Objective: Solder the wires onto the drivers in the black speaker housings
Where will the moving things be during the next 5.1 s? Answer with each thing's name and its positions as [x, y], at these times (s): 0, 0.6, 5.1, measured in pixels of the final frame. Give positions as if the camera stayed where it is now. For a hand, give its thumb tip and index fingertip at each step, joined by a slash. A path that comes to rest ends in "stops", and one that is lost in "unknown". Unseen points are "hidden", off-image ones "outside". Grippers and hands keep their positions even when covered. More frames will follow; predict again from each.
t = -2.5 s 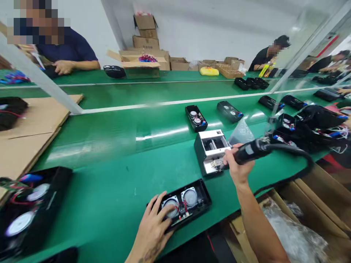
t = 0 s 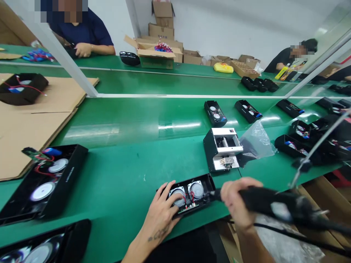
black electric screwdriver: [263, 202] [244, 157] [241, 161]
black speaker housing with two drivers: [187, 195] [189, 198] [184, 120]
black speaker housing with two drivers: [41, 247] [41, 247] [174, 203]
left hand: [182, 213]/[178, 210] [183, 213]/[178, 210] [145, 214]/[154, 201]
right hand: [229, 188]/[239, 182] [227, 159]/[233, 155] [202, 211]/[198, 206]

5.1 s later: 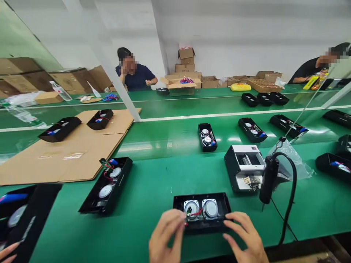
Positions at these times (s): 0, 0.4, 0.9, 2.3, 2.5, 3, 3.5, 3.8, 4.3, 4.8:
black speaker housing with two drivers: [202, 212] [202, 212] [201, 212] [203, 214] [203, 213] [204, 210] [204, 199] [204, 199] [205, 200] [208, 214]
left hand: [175, 222]/[182, 211] [173, 205]/[176, 196] unknown
right hand: [228, 232]/[223, 224] [192, 212]/[189, 212] [198, 227]/[186, 215] [208, 229]/[197, 232] [205, 232]/[197, 233] [203, 229]/[197, 229] [200, 211]/[193, 196] [199, 212]/[194, 200] [199, 211]/[195, 202] [258, 194]/[268, 183]

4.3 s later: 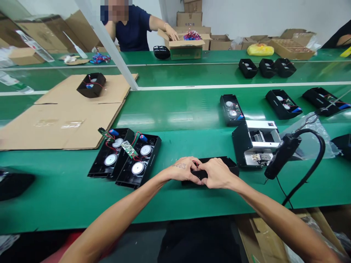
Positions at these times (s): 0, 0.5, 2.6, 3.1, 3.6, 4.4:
black electric screwdriver: [281, 156] [281, 156] [242, 194] hidden hidden [295, 150]
black speaker housing with two drivers: [210, 172] [210, 183] [213, 180] [214, 182] [210, 180] [206, 180]
left hand: [202, 183]/[193, 180] [200, 200]/[197, 195] [208, 196]/[206, 191] [206, 194]/[208, 191] [204, 195]/[202, 191] [212, 194]/[215, 187]
right hand: [202, 181]/[198, 173] [268, 170]/[283, 160] [212, 193]/[218, 180] unknown

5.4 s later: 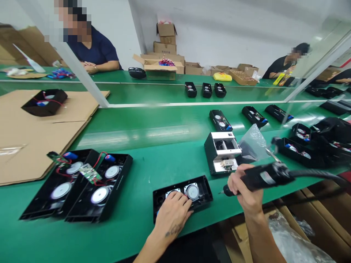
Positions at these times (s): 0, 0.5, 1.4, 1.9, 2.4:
black electric screwdriver: [258, 178] [230, 193] [238, 198] [239, 201] [236, 206]
left hand: [190, 210]/[188, 206] [191, 208]/[189, 208] [193, 209]/[194, 204] [193, 207]/[193, 209] [197, 212]/[191, 205]
right hand: [233, 176]/[239, 170] [212, 194]/[216, 186] [218, 202]/[223, 195] [221, 204]/[224, 197] [213, 205]/[218, 196]

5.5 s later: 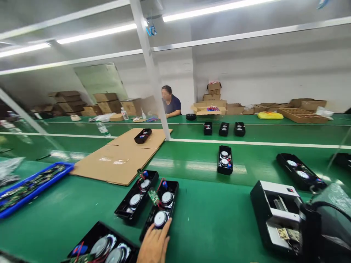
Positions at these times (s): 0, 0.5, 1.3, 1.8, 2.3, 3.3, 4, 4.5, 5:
black speaker housing with two drivers: [161, 210] [218, 256] [236, 251] [235, 258] [236, 260] [234, 242] [237, 241] [242, 255] [242, 262]
left hand: [164, 236]/[173, 219] outside [205, 262]/outside outside outside outside/[213, 246] outside/[216, 258] outside outside

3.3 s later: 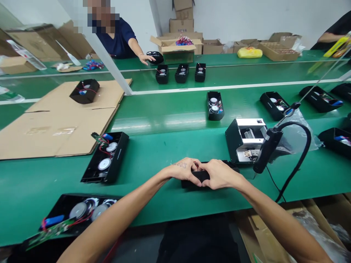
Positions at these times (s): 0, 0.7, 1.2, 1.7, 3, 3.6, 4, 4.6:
black electric screwdriver: [267, 150] [267, 150] [267, 150] hidden [293, 197] [289, 200] outside [315, 144]
black speaker housing with two drivers: [208, 175] [210, 175] [211, 181] [208, 187] [210, 183] stops
left hand: [202, 187]/[190, 179] [205, 190]/[193, 185] [202, 199]/[199, 193] [203, 205]/[198, 199] [205, 199]/[202, 195] stops
right hand: [204, 184]/[200, 173] [204, 186]/[199, 178] [235, 167]/[239, 153] unknown

